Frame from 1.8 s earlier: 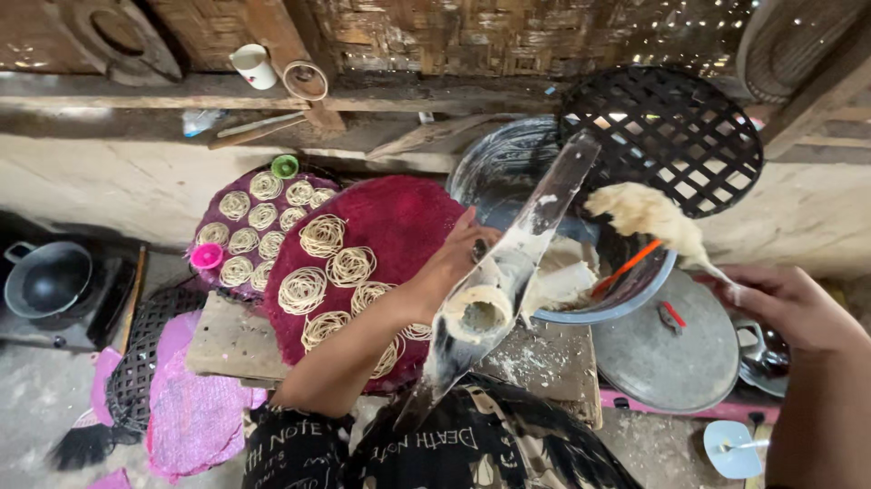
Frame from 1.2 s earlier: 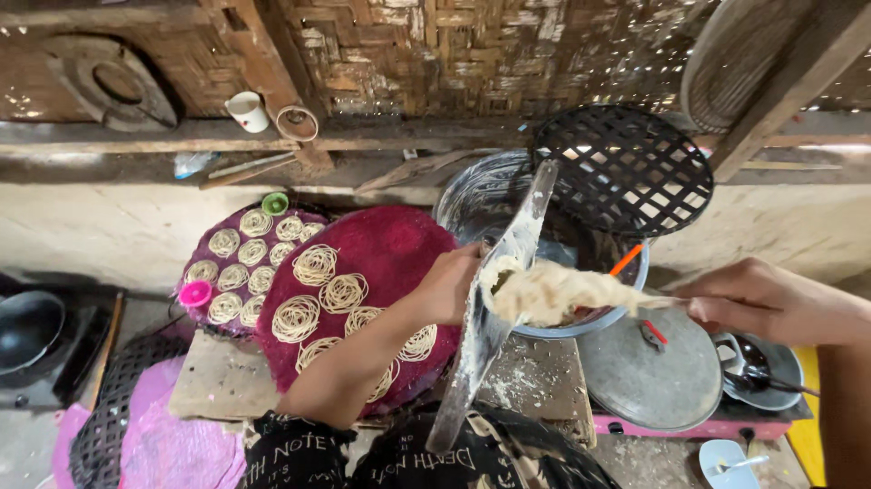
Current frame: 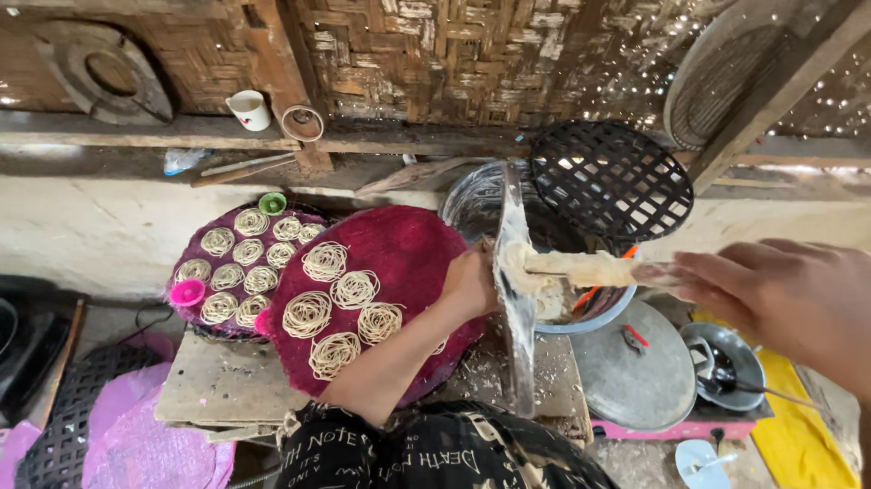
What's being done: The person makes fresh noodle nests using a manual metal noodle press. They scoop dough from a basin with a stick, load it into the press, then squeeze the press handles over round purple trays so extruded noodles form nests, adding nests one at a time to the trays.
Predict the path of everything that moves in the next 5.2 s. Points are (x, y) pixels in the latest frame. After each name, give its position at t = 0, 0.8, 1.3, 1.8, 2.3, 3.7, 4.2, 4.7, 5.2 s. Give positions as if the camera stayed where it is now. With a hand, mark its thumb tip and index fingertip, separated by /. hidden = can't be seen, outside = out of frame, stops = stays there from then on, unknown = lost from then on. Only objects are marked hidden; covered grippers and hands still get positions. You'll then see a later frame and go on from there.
metal noodle press barrel with handles: (514, 272) (485, 263) (496, 262) (505, 273) (522, 253) (504, 249) (467, 233) (384, 211) (401, 270)
wooden press plunger with handles: (529, 318) (529, 318) (529, 318) (529, 318) (529, 318) (529, 318) (529, 318) (529, 318) (521, 293)
wooden dough stick: (633, 273) (610, 237) (626, 261) (619, 252) (583, 259) (580, 291) (571, 287) (580, 294) hidden
scooped lump of dough: (538, 265) (497, 249) (503, 249) (511, 264) (532, 234) (506, 242) (469, 226) (382, 207) (401, 271)
left hand: (512, 284)/(507, 261) (504, 270)/(502, 245) (495, 266)/(486, 247) (504, 279)/(498, 260) (524, 253)/(511, 225) (506, 257)/(493, 233) (494, 233)/(497, 216) (426, 246)/(423, 224) (424, 294)/(432, 264)
right hand: (685, 296)/(681, 259) (634, 251)/(647, 241) (654, 279)/(652, 260) (564, 283)/(559, 259) (595, 270)/(596, 255) (604, 291)/(604, 275) (581, 290)/(581, 278) (562, 293)/(571, 294) (560, 284)/(481, 292)

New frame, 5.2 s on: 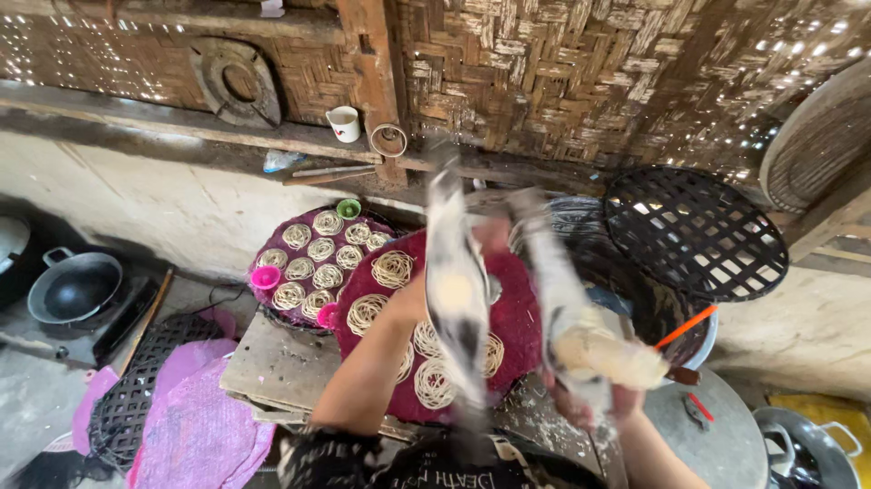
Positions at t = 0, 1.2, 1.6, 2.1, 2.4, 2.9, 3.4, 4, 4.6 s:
metal noodle press barrel with handles: (456, 288) (477, 312) (461, 331) (233, 437) (220, 459) (270, 440) (353, 432) (506, 317) (526, 345)
wooden press plunger with handles: (574, 333) (489, 261) (460, 272) (168, 456) (131, 476) (194, 441) (277, 394) (535, 254) (510, 289)
large round maroon tray: (435, 326) (435, 326) (435, 326) (447, 327) (449, 327) (457, 326) (465, 321) (453, 306) (453, 306)
left hand: (474, 315)/(487, 287) (486, 337)/(485, 308) (476, 357)/(468, 319) (120, 393)/(67, 385) (141, 410)/(103, 405) (280, 415)/(292, 386) (351, 400)/(338, 363) (483, 320)/(495, 220) (438, 226)/(468, 203)
right hand: (617, 331)/(531, 324) (532, 372)/(554, 287) (531, 373)/(535, 273) (563, 288)/(558, 286) (556, 303)/(545, 293) (557, 315)/(549, 310) (536, 439)/(532, 438) (649, 403)/(556, 355) (670, 389)/(600, 385)

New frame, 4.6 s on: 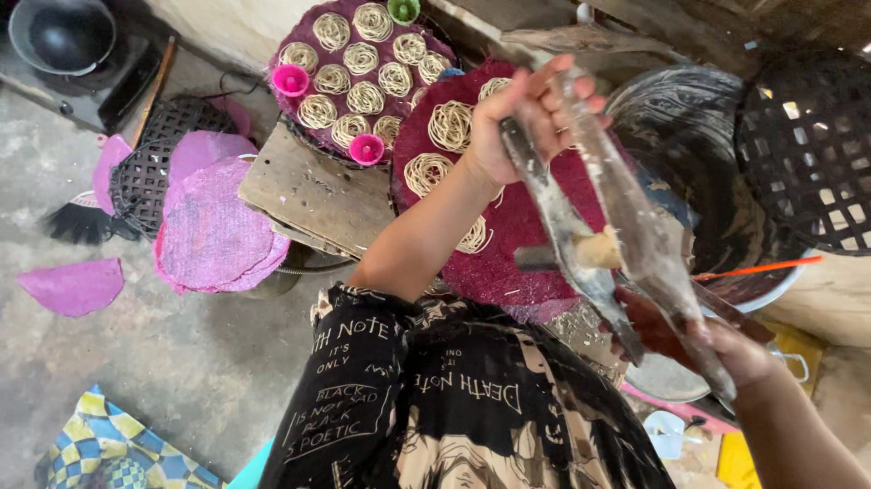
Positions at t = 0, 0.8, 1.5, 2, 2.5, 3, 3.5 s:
metal noodle press barrel with handles: (572, 247) (570, 267) (564, 270) (546, 209) (536, 208) (521, 207) (573, 219)
wooden press plunger with handles: (642, 238) (631, 281) (615, 288) (583, 206) (575, 206) (549, 209) (607, 221)
left hand: (521, 79)/(572, 54) (497, 82)/(536, 115) (518, 117)/(553, 130) (479, 15)/(534, 8) (447, 9)/outside (421, 8)/outside (502, 2)/outside
right hand: (704, 331)/(624, 296) (687, 396)/(651, 353) (664, 391)/(633, 356) (633, 279)/(599, 283) (628, 298)/(609, 299) (591, 292)/(588, 296) (653, 313)/(617, 303)

